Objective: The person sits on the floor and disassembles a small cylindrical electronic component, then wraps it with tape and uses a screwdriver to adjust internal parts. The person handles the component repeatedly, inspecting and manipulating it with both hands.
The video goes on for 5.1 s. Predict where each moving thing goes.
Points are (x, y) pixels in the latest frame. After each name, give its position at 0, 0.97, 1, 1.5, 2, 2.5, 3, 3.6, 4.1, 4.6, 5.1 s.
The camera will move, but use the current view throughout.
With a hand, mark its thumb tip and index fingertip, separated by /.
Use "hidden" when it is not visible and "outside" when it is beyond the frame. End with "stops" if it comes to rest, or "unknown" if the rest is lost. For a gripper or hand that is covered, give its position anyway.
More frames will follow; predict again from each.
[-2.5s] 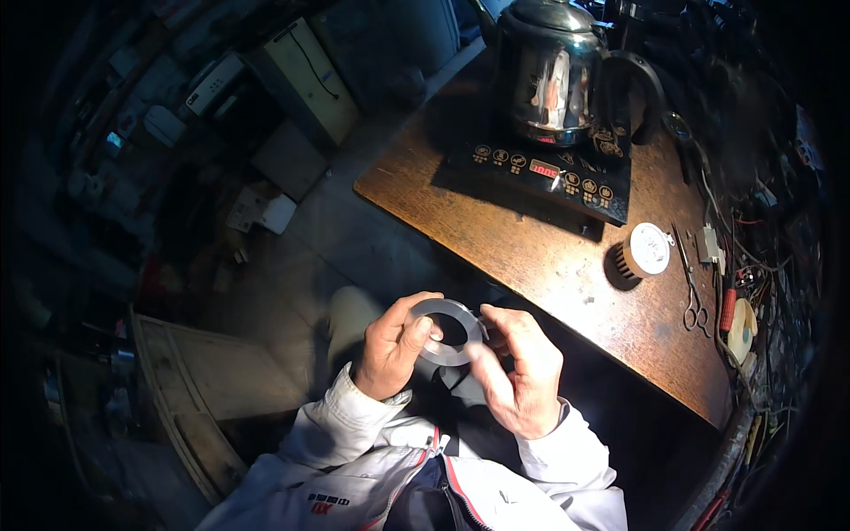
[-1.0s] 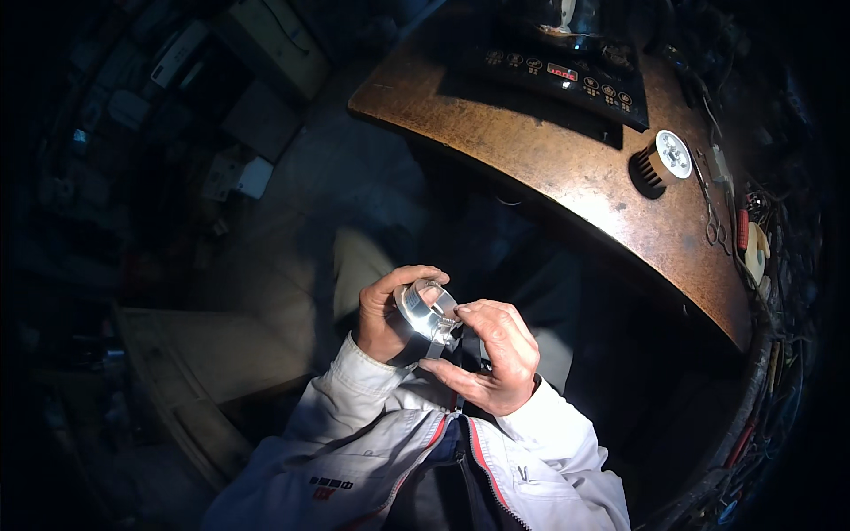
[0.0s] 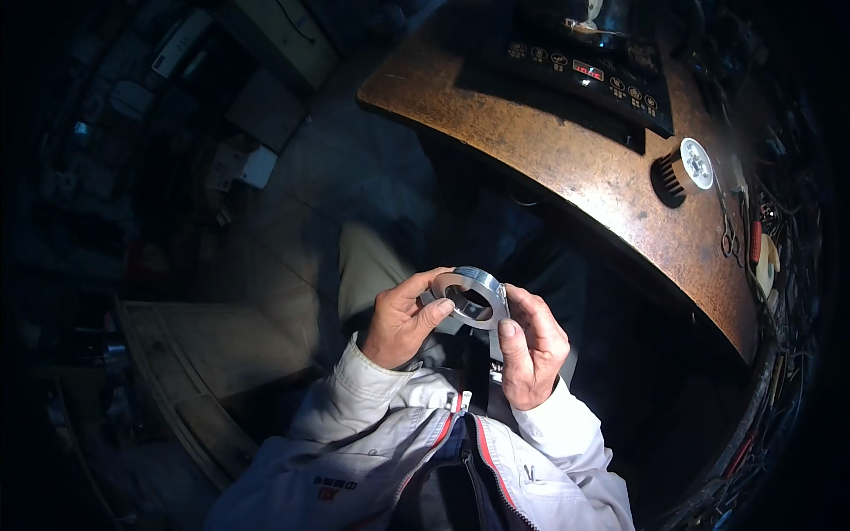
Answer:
silver metal trim ring with spring clips: (469, 297) (485, 300) (485, 301) (490, 314) (492, 312) (487, 311) (466, 319) (474, 305) (469, 293) (461, 295) (462, 296)
left hand: (451, 305)/(454, 270) (458, 316)/(438, 261) (460, 317)/(439, 262) (461, 332)/(470, 285) (489, 354)/(478, 295) (474, 331)/(470, 298) (436, 289)/(449, 311) (467, 327)/(462, 289) (431, 284)/(448, 273) (427, 277)/(451, 286) (429, 278)/(454, 291)
right hand: (492, 324)/(503, 290) (511, 312)/(508, 284) (510, 313)/(507, 284) (492, 308)/(499, 294) (491, 306)/(497, 292) (496, 314)/(491, 294) (484, 322)/(472, 304) (479, 318)/(476, 297) (482, 317)/(484, 291) (475, 330)/(480, 299) unknown

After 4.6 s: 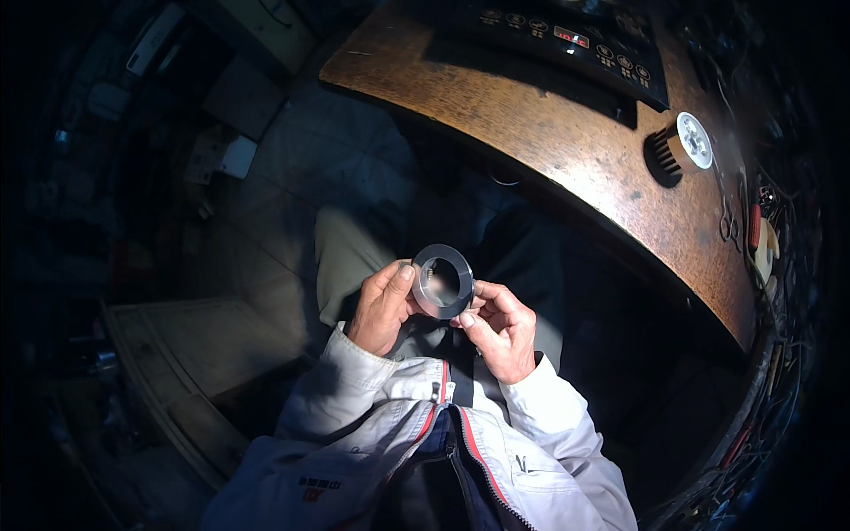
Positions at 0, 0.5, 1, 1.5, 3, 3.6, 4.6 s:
silver metal trim ring with spring clips: (442, 281) (443, 283) (445, 283) (443, 283) (446, 294) (438, 294) (462, 299)
left hand: (405, 264)/(432, 273) (407, 265)/(435, 278) (409, 268)/(430, 287) (405, 267)/(430, 274) (409, 276)/(439, 267) (394, 276)/(435, 245) (470, 329)/(456, 256)

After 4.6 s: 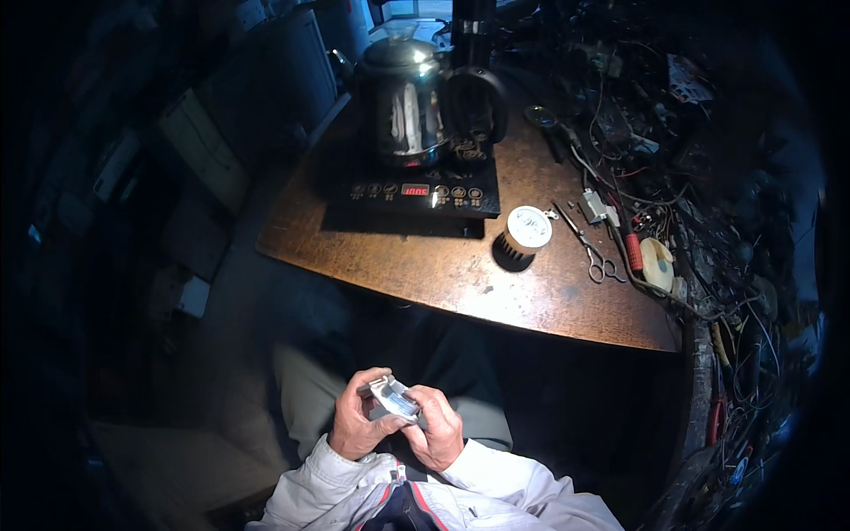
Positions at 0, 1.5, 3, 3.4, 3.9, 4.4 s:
silver metal trim ring with spring clips: (394, 398) (573, 269) (571, 279) (575, 276) (579, 280) (591, 279)
cylindrical LED lamp with finned heat sink: (525, 232) (514, 248) (549, 270) (550, 264) (550, 269) (550, 273)
left hand: (403, 418)/(383, 367) (535, 275)/(517, 217) (531, 287)/(563, 229) (534, 291)/(565, 222) (535, 295)/(560, 236) (543, 300)/(559, 241)
right hand: (403, 417)/(411, 388) (601, 261)/(566, 269) (585, 266)/(574, 254) (589, 266)/(578, 251) (591, 266)/(579, 251) (589, 264)/(570, 258)

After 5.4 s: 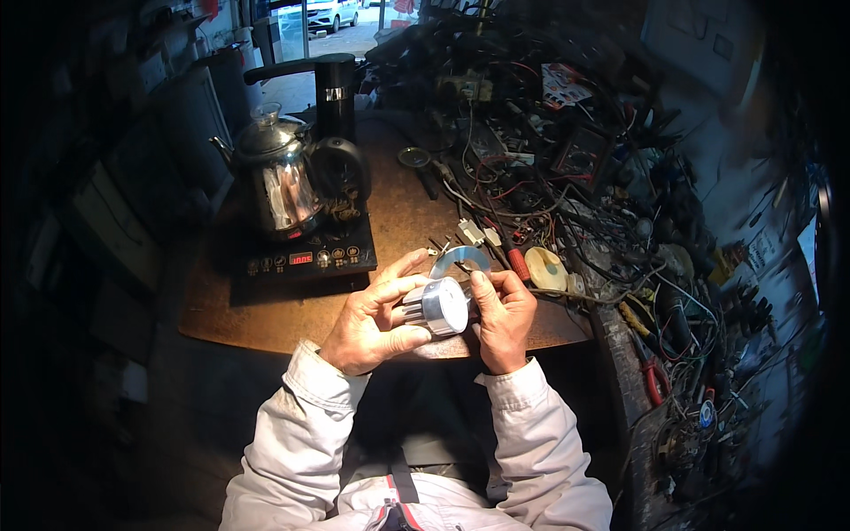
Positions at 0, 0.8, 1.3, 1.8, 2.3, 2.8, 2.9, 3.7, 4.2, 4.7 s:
silver metal trim ring with spring clips: (461, 272) (439, 276) (431, 281) (440, 288) (445, 305) (442, 312) (442, 312) (440, 308) (438, 311) (432, 312)
cylindrical LED lamp with finned heat sink: (436, 307) (433, 307) (442, 296) (441, 297) (431, 303) (422, 309) (422, 309) (418, 305) (415, 309) (410, 309)
left hand: (425, 344)/(430, 276) (436, 343)/(429, 281) (414, 314)/(421, 267) (421, 319)/(423, 277) (434, 333)/(429, 274) (433, 346)/(421, 279) (435, 347)/(423, 279) (432, 342)/(420, 279) (429, 343)/(419, 285) (419, 342)/(414, 288)
right hand: (476, 273)/(475, 282) (442, 333)/(446, 271) (435, 323)/(460, 274) (434, 321)/(460, 271) (435, 338)/(450, 282) (443, 341)/(448, 285) (441, 342)/(447, 287) (438, 336)/(443, 285) (437, 340)/(442, 289) (432, 351)/(440, 276)

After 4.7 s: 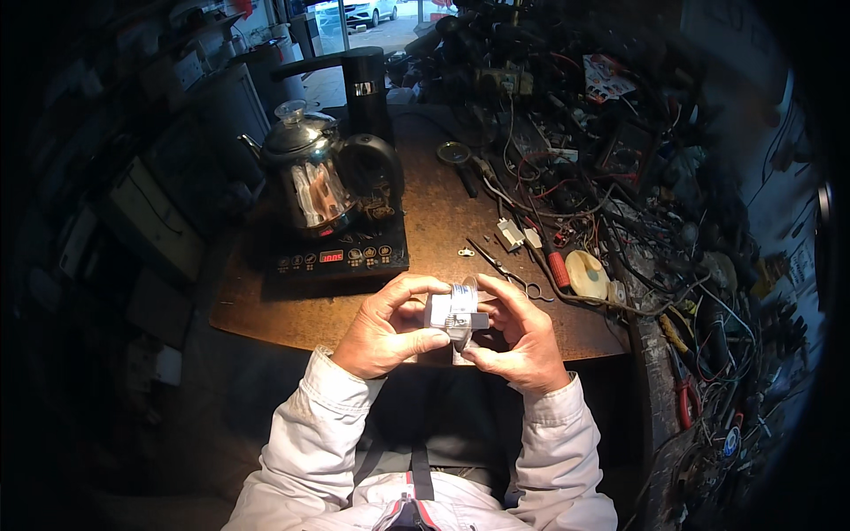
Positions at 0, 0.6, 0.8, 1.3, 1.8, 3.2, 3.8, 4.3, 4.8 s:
silver metal trim ring with spring clips: (464, 316) (464, 320) (464, 321) (462, 322) (363, 436) (350, 459) (359, 436) (365, 429) (370, 420)
cylindrical LED lamp with finned heat sink: (441, 312) (443, 317) (441, 317) (439, 316) (341, 435) (333, 458) (338, 435) (342, 430) (356, 425)
left hand: (447, 347)/(446, 290) (444, 346)/(447, 293) (444, 346)/(446, 290) (441, 344)/(441, 293) (346, 451)/(337, 410) (340, 473)/(334, 448) (347, 455)/(340, 422) (358, 449)/(346, 416) (370, 441)/(355, 410)
right hand: (461, 356)/(474, 279) (457, 365)/(472, 276) (455, 366)/(472, 274) (454, 369)/(470, 276) (360, 473)/(362, 403) (375, 490)/(368, 435) (404, 296)/(400, 282) (388, 320)/(390, 312) (385, 435)/(372, 419)

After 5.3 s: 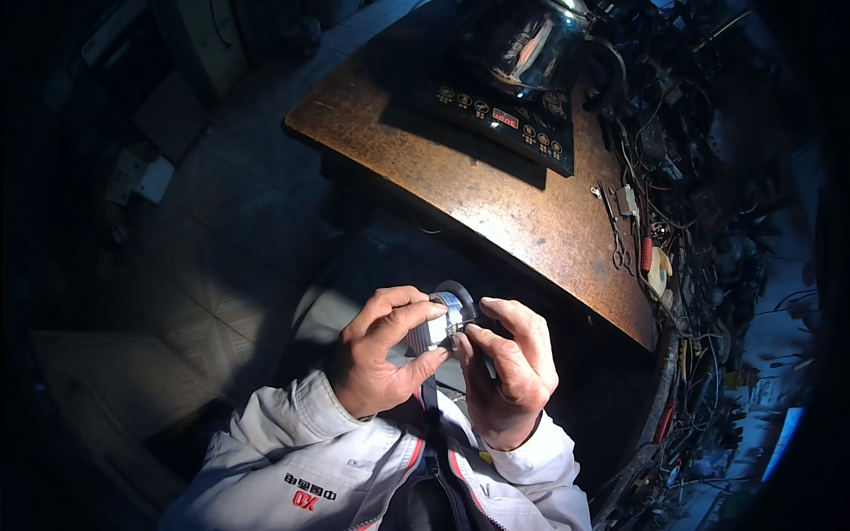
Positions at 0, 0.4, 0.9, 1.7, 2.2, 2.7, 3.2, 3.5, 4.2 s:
silver metal trim ring with spring clips: (454, 313) (457, 317) (464, 322) (465, 325) (465, 327) (465, 329) stops
cylindrical LED lamp with finned heat sink: (428, 328) (433, 335) (441, 339) (440, 340) (439, 343) (440, 345) stops
left hand: (442, 354)/(439, 308) (442, 362)/(443, 317) (445, 358)/(449, 326) (448, 359)/(454, 332) (444, 363)/(452, 337) (449, 366)/(452, 334) (443, 367)/(446, 337) (451, 370)/(449, 339) (451, 373)/(449, 335)
right hand: (461, 337)/(474, 326) (469, 342)/(478, 328) (481, 352)/(486, 335) (479, 353)/(490, 343) (476, 364)/(492, 349) (479, 365)/(487, 350) (479, 365)/(491, 351) (481, 366)/(508, 355) (478, 360)/(495, 339)

